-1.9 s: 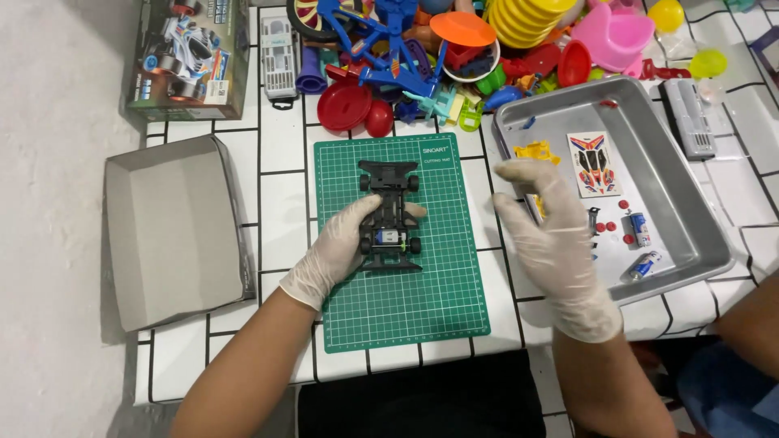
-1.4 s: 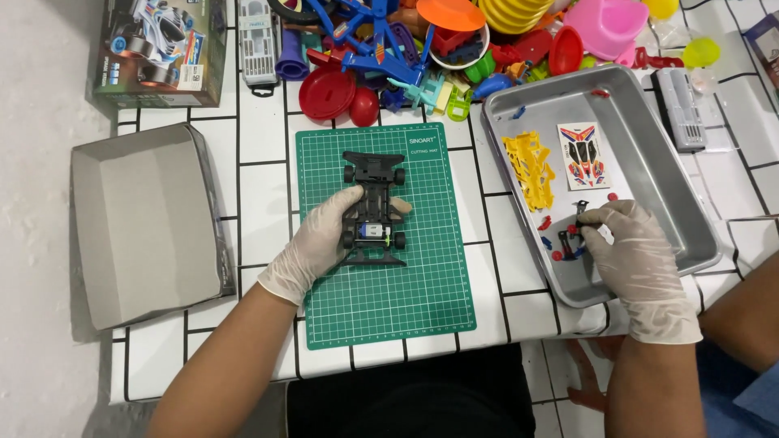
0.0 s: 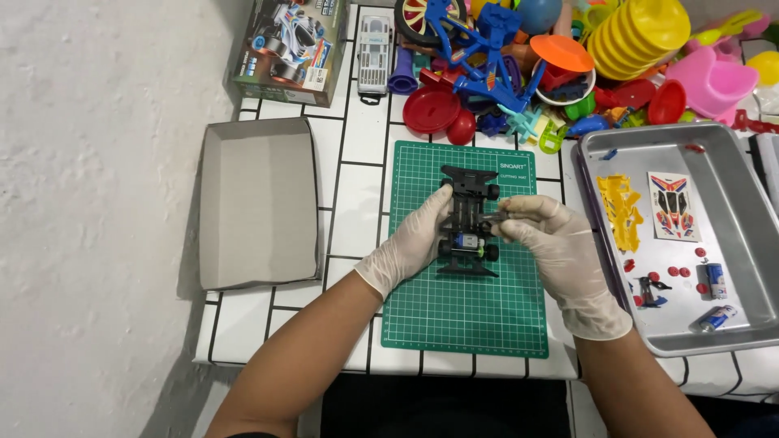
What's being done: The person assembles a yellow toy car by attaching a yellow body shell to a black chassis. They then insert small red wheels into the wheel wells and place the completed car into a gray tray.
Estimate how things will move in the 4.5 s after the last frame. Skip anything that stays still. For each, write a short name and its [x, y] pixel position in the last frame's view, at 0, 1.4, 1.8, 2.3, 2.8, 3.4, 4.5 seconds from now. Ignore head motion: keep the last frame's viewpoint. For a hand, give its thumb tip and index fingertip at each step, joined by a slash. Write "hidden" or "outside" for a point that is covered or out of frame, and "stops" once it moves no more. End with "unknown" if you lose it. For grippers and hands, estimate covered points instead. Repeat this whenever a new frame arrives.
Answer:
black toy car chassis: [467, 223] [476, 222] [475, 224] [473, 223] [478, 230] [474, 242] [477, 253]
left hand: [453, 183]/[483, 195] [487, 211]/[492, 205] [486, 213]/[490, 209] [488, 216]/[490, 214] [486, 222]/[488, 212] [478, 231]/[479, 221] [502, 231]/[488, 220]
right hand: [499, 225]/[504, 202] [484, 220]/[489, 203] [484, 221]/[487, 210] [481, 227]/[487, 207] [502, 212]/[504, 186] [484, 222]/[491, 206] [625, 215]/[632, 167]

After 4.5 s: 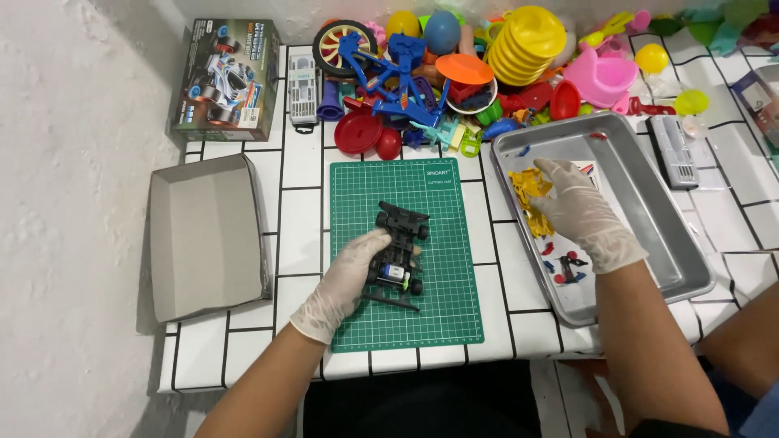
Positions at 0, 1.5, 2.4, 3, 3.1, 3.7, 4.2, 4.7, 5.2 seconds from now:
black toy car chassis: [396, 255] [395, 262] [392, 259] [393, 261] [393, 261] [388, 256] [387, 253] [379, 204] [373, 200]
yellow car body shell: [532, 200] [516, 185] [404, 260] [403, 263] [403, 264] [396, 256] [389, 247] [377, 195] [374, 194]
left hand: [409, 234]/[407, 224] [378, 251]/[398, 242] [379, 252]/[395, 236] [380, 258]/[394, 239] [381, 257]/[395, 238] [369, 248]/[393, 234] [367, 245]/[390, 231] [358, 193]/[381, 180] [373, 193]/[371, 174]
right hand: [535, 203]/[536, 160] [540, 178]/[560, 164] [431, 280]/[429, 277] [422, 290]/[416, 279] [423, 286]/[416, 276] [414, 295]/[402, 261] [406, 280]/[398, 251] [389, 225]/[384, 202] [385, 225]/[378, 203]

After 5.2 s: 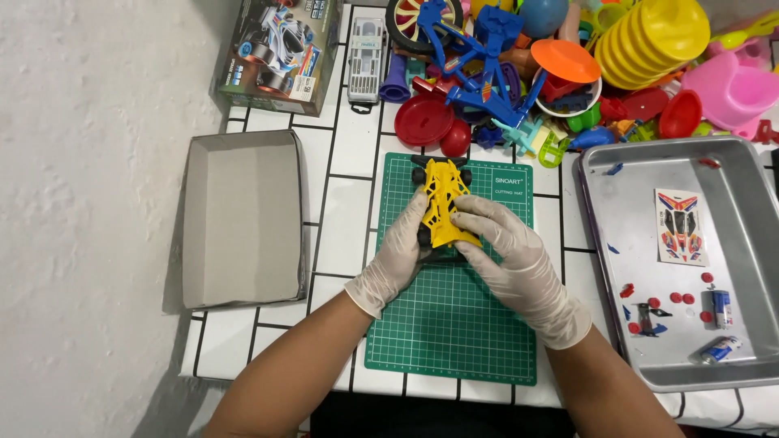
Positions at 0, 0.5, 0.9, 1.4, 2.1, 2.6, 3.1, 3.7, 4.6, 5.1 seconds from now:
black toy car chassis: [441, 207] [445, 213] [441, 208] [441, 205] [443, 199] [441, 193] [436, 197] [426, 199] stops
yellow car body shell: [446, 202] [453, 201] [445, 201] [443, 198] [447, 196] [447, 196] [442, 201] [431, 202] stops
left hand: [445, 201]/[440, 174] [434, 193]/[459, 187] [427, 191]/[457, 184] [431, 188]/[453, 180] [455, 205]/[447, 172] [463, 225]/[449, 181] [469, 227]/[449, 179] [451, 203]/[438, 187] [443, 198]/[433, 183] [442, 200]/[432, 187]
right hand: [454, 242]/[452, 216] [469, 224]/[468, 204] [461, 223]/[461, 204] [455, 228]/[454, 207] [452, 241]/[458, 203] [460, 246]/[481, 187] [459, 244]/[472, 199] [464, 234]/[480, 185] [489, 222]/[499, 220] [538, 309]/[548, 305]

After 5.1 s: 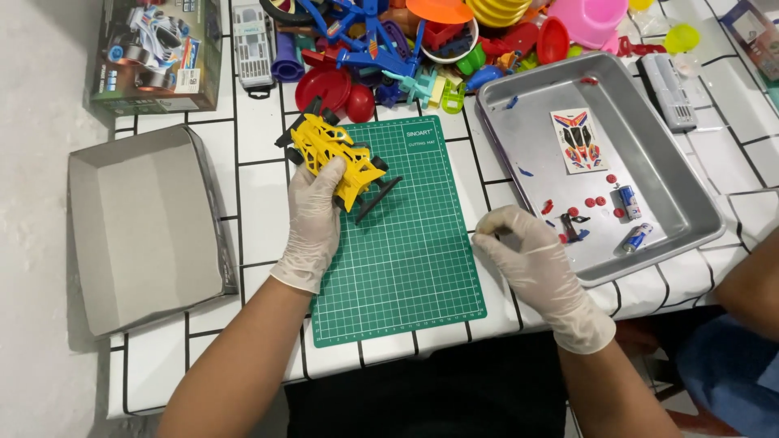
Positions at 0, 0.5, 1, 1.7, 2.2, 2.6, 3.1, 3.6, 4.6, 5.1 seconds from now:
black toy car chassis: [333, 162] [339, 165] [342, 162] [337, 162] [330, 162] [318, 161] [330, 166] [336, 167] [342, 171] [349, 179]
yellow car body shell: [333, 159] [340, 162] [344, 161] [338, 160] [328, 157] [317, 155] [328, 158] [335, 159] [342, 163] [352, 170]
small black body latch: [581, 219] [581, 219] [581, 219] [582, 220] [502, 212] [376, 195] [363, 183] [369, 182] [371, 188] hidden
left hand: [345, 152]/[335, 145] [351, 154]/[341, 146] [349, 165]/[349, 141] [344, 163]/[339, 140] [328, 156]/[330, 142] [319, 142]/[319, 143] [328, 142]/[327, 145] [337, 145]/[333, 149] [342, 144]/[341, 152] [354, 152]/[355, 158]
right hand: [467, 240]/[475, 233] [465, 258]/[467, 245] [642, 211]/[636, 194] [591, 222]/[583, 219] [511, 218]/[511, 203] [383, 197]/[379, 179] [376, 195]/[365, 173] [376, 189]/[369, 168] [378, 192]/[374, 178] [373, 200]/[367, 184]

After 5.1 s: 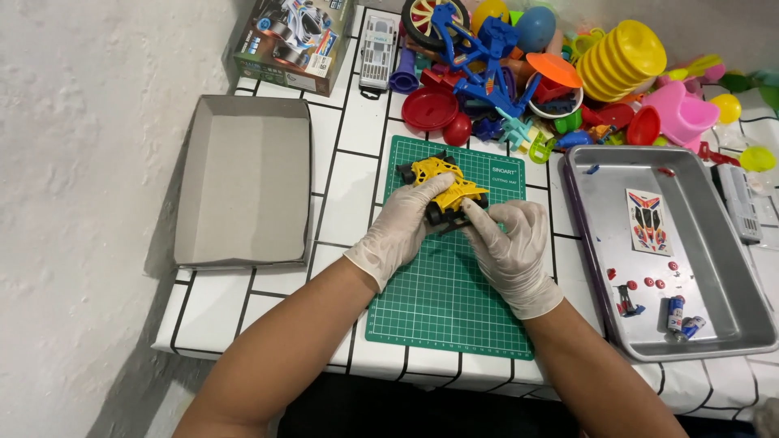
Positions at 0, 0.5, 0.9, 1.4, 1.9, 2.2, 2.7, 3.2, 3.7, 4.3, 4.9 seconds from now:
black toy car chassis: [439, 192] [442, 193] [445, 196] [447, 198] [451, 201] [451, 201] [443, 194] [443, 196] [444, 198] [441, 190] [467, 194]
yellow car body shell: [446, 185] [447, 186] [450, 189] [453, 191] [457, 194] [457, 195] [451, 186] [450, 190] [449, 192] [446, 184] [469, 199]
left hand: [460, 169]/[447, 176] [460, 171]/[448, 179] [459, 173]/[450, 181] [461, 177]/[456, 183] [464, 181]/[462, 189] [465, 180]/[461, 187] [461, 172]/[456, 178] [461, 177]/[453, 181] [460, 177]/[452, 184] [457, 177]/[448, 176] [481, 210]/[473, 183]
right hand: [466, 217]/[468, 201] [468, 216]/[475, 199] [464, 219]/[474, 204] [465, 220]/[458, 218] [465, 220]/[460, 220] [465, 218]/[461, 220] [466, 232]/[471, 212] [469, 222]/[456, 215] [471, 216]/[456, 215] [471, 224]/[457, 210] [517, 268]/[525, 288]

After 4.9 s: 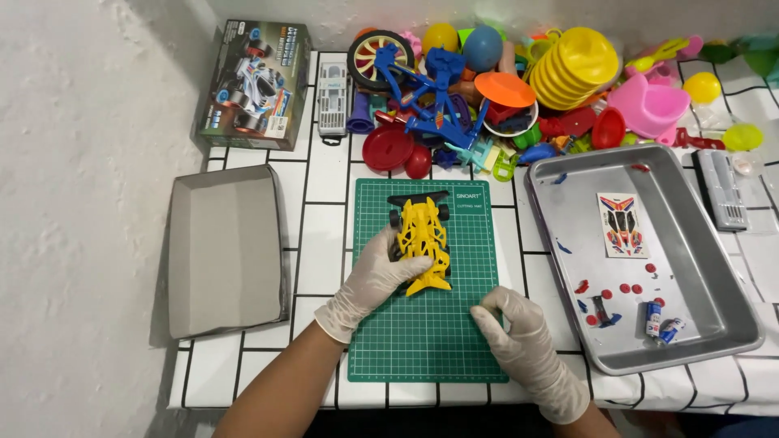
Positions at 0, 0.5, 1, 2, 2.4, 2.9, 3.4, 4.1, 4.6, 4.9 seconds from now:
black toy car chassis: [420, 241] [424, 249] [425, 259] [432, 280] [434, 295] [434, 296] [430, 283] [433, 286] [440, 287] [439, 288]
yellow car body shell: [422, 246] [428, 253] [428, 262] [434, 284] [435, 299] [435, 301] [429, 286] [434, 289] stops
small red wheel: [637, 288] [637, 288] [634, 291] [531, 261] [483, 255] [476, 254] [466, 240] [471, 246] [477, 248] [478, 248]
left hand: [431, 259]/[428, 227] [440, 265]/[433, 233] [431, 261]/[432, 235] [440, 278]/[452, 251] [444, 299]/[460, 278] [443, 300]/[459, 281] [434, 280]/[448, 277] [436, 284]/[455, 281] stops
right hand: [475, 306]/[486, 323] [575, 303]/[566, 290] [635, 296]/[637, 289] [529, 276]/[533, 253] [478, 265]/[481, 245] [474, 260]/[475, 241] [481, 279]/[490, 274] [649, 296]/[644, 280] [670, 296]/[670, 290] [665, 297]/[665, 299]

